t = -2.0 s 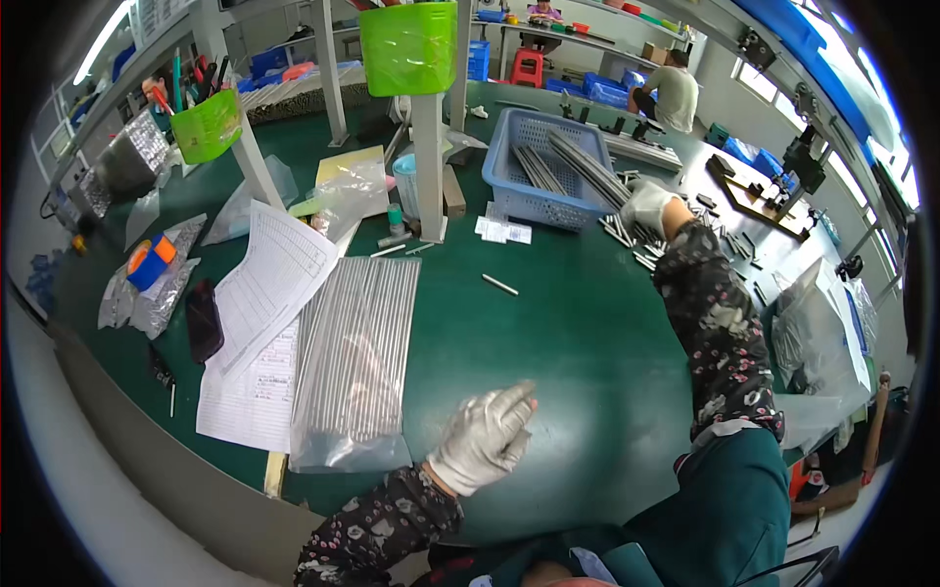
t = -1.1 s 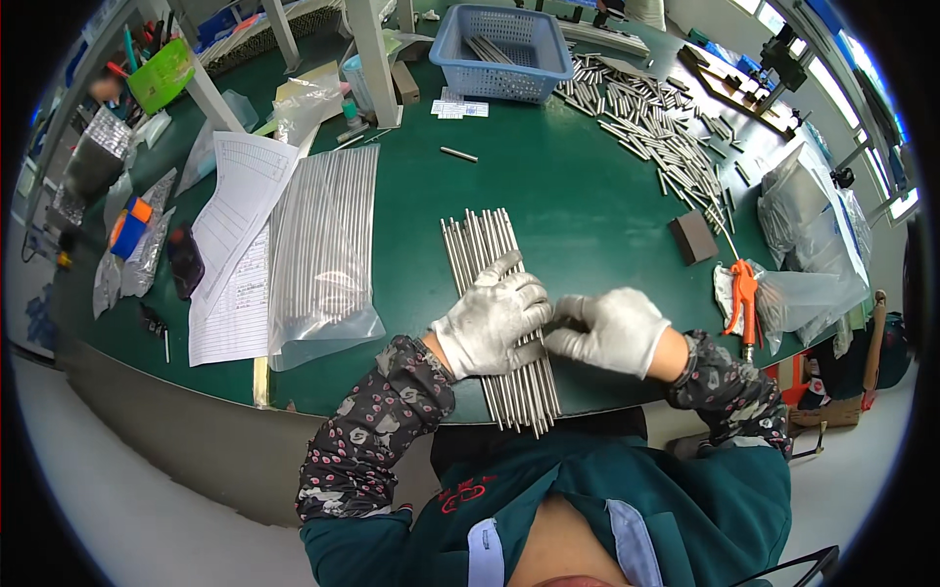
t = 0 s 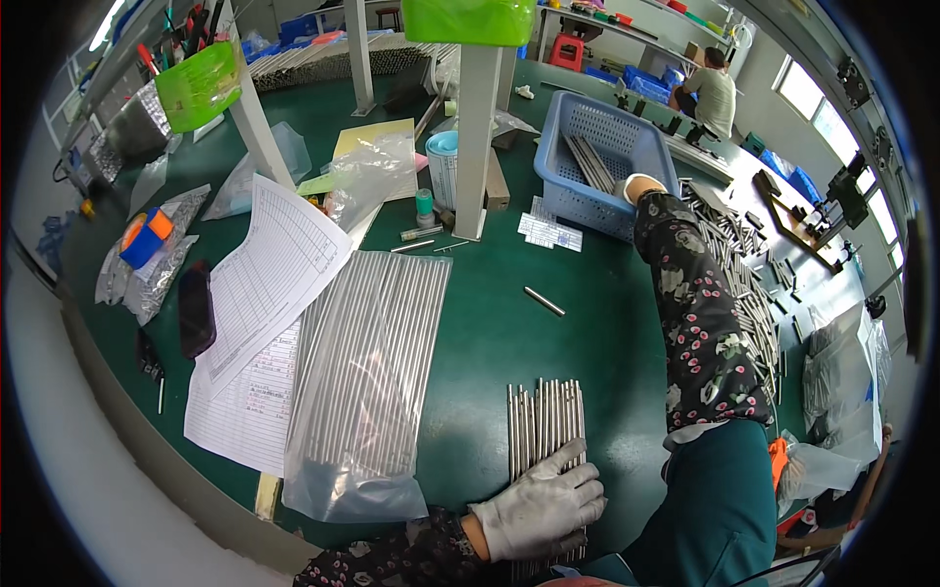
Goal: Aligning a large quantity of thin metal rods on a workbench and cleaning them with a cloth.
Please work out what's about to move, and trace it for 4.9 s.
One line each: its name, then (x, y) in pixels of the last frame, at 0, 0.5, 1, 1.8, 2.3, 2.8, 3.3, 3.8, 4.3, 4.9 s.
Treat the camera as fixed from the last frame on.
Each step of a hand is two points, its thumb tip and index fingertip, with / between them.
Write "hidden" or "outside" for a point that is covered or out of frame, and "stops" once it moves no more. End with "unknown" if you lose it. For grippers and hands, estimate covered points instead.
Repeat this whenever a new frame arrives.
bunch of long metal rods: (546, 462) (571, 469) (547, 464) (549, 464) (547, 474) (542, 473) (553, 477) (549, 478) (551, 457) (577, 457)
bunch of long metal rods: (590, 164) (631, 160) (594, 167) (601, 165) (608, 159) (657, 393) (602, 486) hidden hidden hidden
bunch of long metal rods: hidden hidden hidden hidden (587, 168) (587, 168) (587, 168) (587, 168) (587, 168) (615, 167)
left hand: (577, 538)/(595, 505) (595, 545)/(615, 515) (578, 538)/(596, 508) (581, 537)/(600, 507) (580, 530)/(596, 500) (568, 513)/(588, 483) (593, 532)/(629, 482) (596, 540)/(612, 494) (599, 539)/(619, 504) (616, 543)/(638, 509)
right hand: (614, 194)/(618, 193) (663, 196)/(665, 191) (623, 204)/(628, 197) (626, 200)/(633, 196) (635, 191)/(636, 180) (669, 472)/(665, 431) (594, 545)/(620, 518) (628, 186)/(627, 177) (616, 197)/(617, 196) (656, 194)/(658, 194)

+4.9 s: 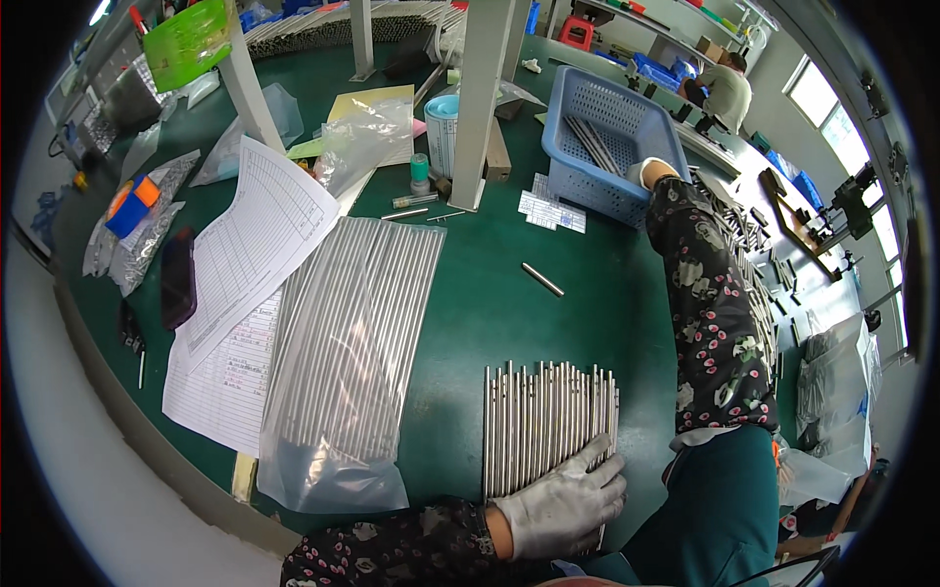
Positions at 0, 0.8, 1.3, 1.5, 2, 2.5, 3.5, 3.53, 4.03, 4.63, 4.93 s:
bunch of long metal rods: (549, 445) (533, 445) (532, 446) (536, 444) (527, 459) (520, 459) (553, 468) (556, 468) (589, 479) (560, 476) (552, 475)
bunch of long metal rods: (593, 147) (560, 149) (558, 153) (566, 150) (577, 131) (714, 464) hidden hidden hidden hidden hidden
left hand: (592, 534)/(615, 499) (582, 532)/(601, 496) (576, 532)/(600, 500) (581, 531)/(603, 499) (571, 535)/(594, 496) (568, 506)/(585, 465) (528, 477)/(545, 411) (534, 479)/(551, 413) (572, 529)/(610, 467) (491, 548)/(519, 473) (481, 534)/(516, 469)
right hand: (634, 177)/(636, 177) (596, 188)/(600, 183) (594, 191)/(603, 184) (605, 193)/(611, 186) (596, 165)/(606, 176) (690, 462)/(688, 457) (610, 479)/(626, 450) (611, 479)/(628, 451) (599, 521)/(618, 460) (541, 551)/(538, 477) (536, 554)/(524, 486)

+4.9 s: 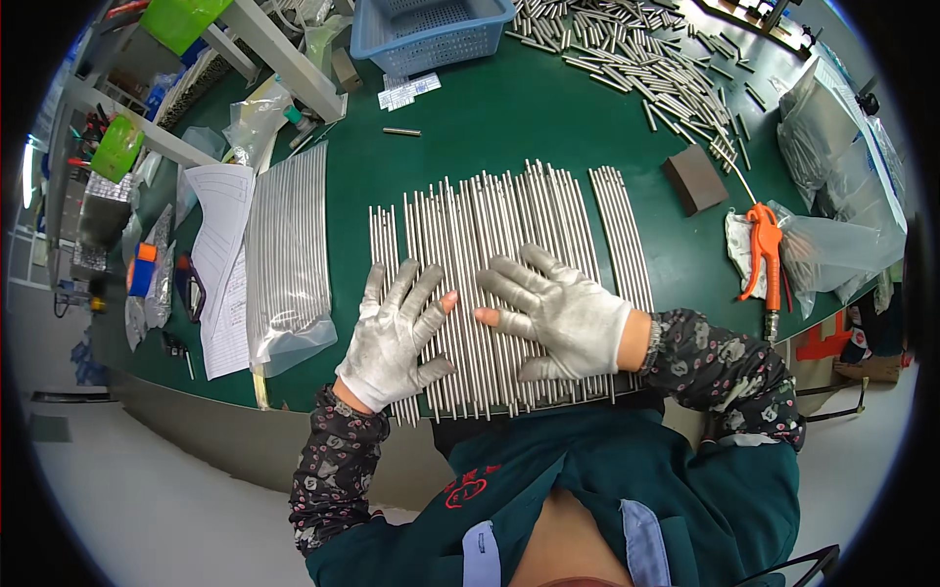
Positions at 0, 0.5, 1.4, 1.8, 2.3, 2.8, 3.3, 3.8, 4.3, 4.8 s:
bunch of long metal rods: (507, 291) (523, 285) (547, 282) (544, 284) (549, 286) (565, 287) (567, 293) (554, 285) stops
left hand: (460, 369)/(461, 289) (510, 387)/(538, 302) (590, 382)/(639, 305) (571, 363)/(604, 280) (546, 216)/(549, 157) (590, 184)/(589, 130) (623, 212)/(636, 170) (570, 205)/(588, 163) (573, 205)/(587, 159) (585, 207)/(601, 157)
right hand: (523, 384)/(478, 306) (613, 363)/(587, 286) (636, 359)/(638, 274) (626, 383)/(626, 288) (610, 412)/(630, 310) (631, 410)/(662, 315) (650, 403)/(667, 334) (633, 416)/(652, 335) (585, 460)/(558, 439) (639, 445)/(598, 416)

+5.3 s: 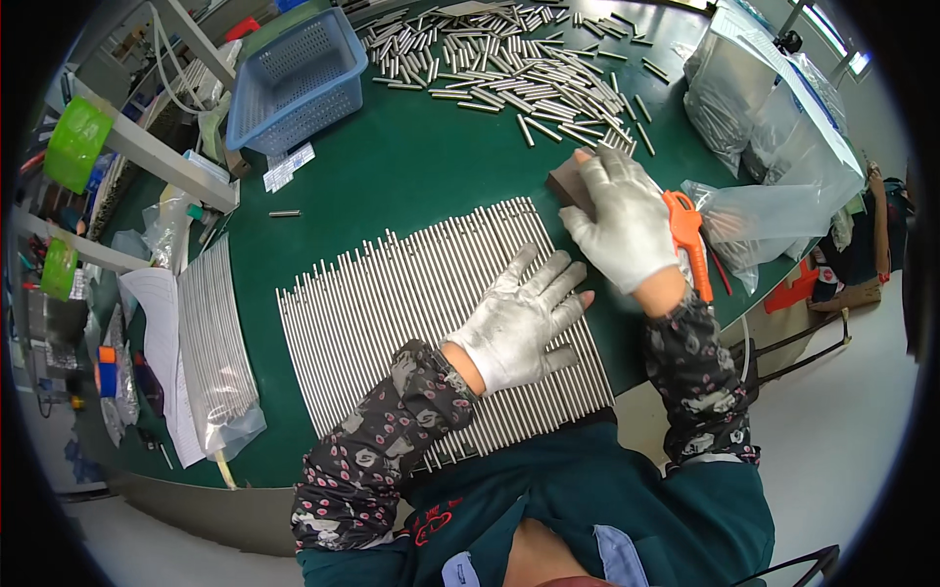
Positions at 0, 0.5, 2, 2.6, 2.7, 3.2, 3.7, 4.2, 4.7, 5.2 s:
dark brown sanding block: (579, 182) (568, 183) (534, 199) (580, 186) (557, 190) (560, 189) (570, 181) (576, 181) (586, 182) (577, 185)
left hand: (569, 359)/(585, 295) (574, 358)/(585, 295) (585, 351)/(590, 293) (594, 350)/(599, 287) (594, 350)/(599, 288) (596, 353)/(598, 288) (603, 349)/(603, 283) (607, 346)/(607, 281) (604, 346)/(608, 282) (581, 355)/(598, 295)
right hand: (572, 210)/(588, 157) (557, 208)/(562, 163) (529, 197)/(535, 180) (549, 196)/(554, 178) (548, 201)/(550, 176) (545, 193)/(553, 180) (548, 189)/(555, 173) (554, 191)/(562, 173) (571, 188)/(575, 168) (566, 193)/(571, 164)

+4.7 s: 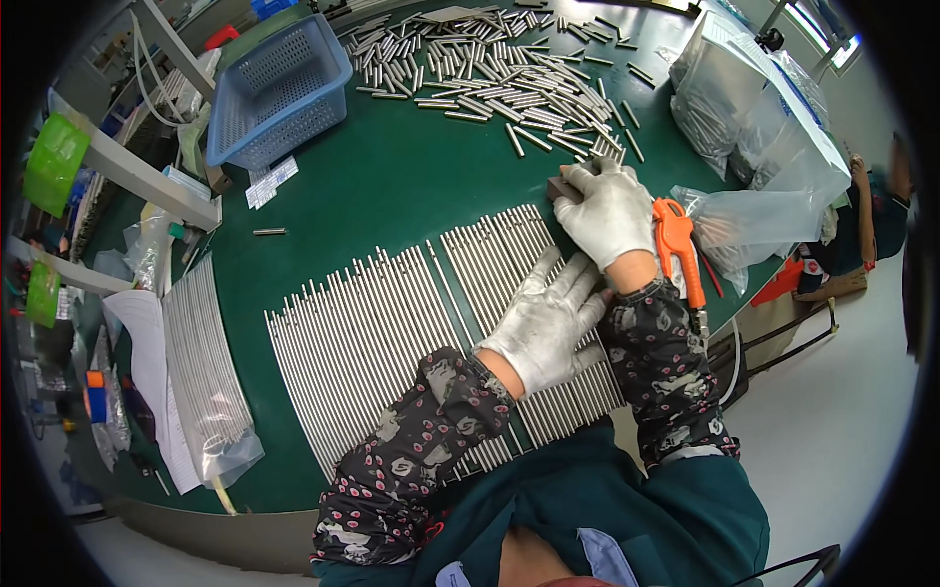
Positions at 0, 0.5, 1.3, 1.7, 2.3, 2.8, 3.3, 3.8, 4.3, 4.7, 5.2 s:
dark brown sanding block: (574, 189) (566, 194) (509, 213) (552, 191) (518, 209) (523, 203) (539, 194) (532, 196) (509, 212) (529, 197) (526, 201)
left hand: (599, 354)/(600, 291) (576, 365)/(591, 304) (586, 365)/(587, 303) (588, 361)/(589, 295) (592, 358)/(591, 296) (594, 359)/(591, 297) (594, 351)/(599, 291) (597, 345)/(599, 291) (602, 343)/(602, 292) (607, 344)/(603, 292) (588, 356)/(581, 309)
right hand: (560, 198)/(563, 176) (555, 203)/(559, 173) (511, 213)/(511, 192) (537, 211)/(537, 184) (523, 215)/(520, 185) (517, 214)/(517, 191) (519, 207)/(525, 186) (507, 216)/(512, 193) (496, 219)/(498, 197) (514, 210)/(519, 188) (506, 219)/(506, 194)

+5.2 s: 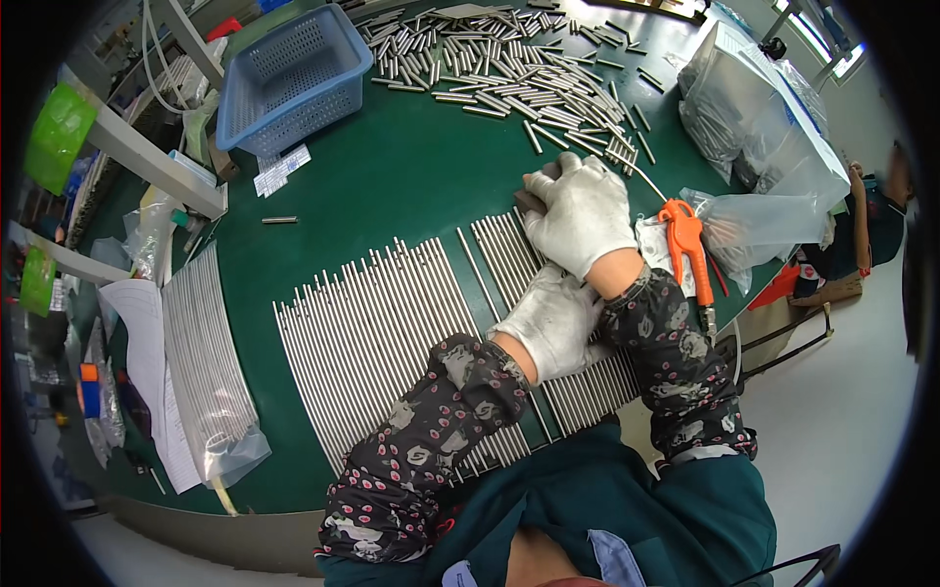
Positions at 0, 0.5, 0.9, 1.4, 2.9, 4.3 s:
bunch of long metal rods: (457, 340) (455, 343) (459, 341) (457, 341) (451, 352) (445, 361)
dark brown sanding block: (542, 198) (513, 214) (571, 183) (580, 185) (421, 196) (366, 261)
left hand: (599, 353)/(591, 307) (615, 344)/(614, 285) (610, 348)/(610, 290) (605, 355)/(620, 286) (575, 410)/(589, 340) (498, 489)/(504, 424)
right hand: (522, 215)/(521, 191) (518, 219)/(515, 188) (544, 204)/(548, 182) (574, 195)/(575, 160) (416, 208)/(404, 181) (360, 266)/(346, 243)

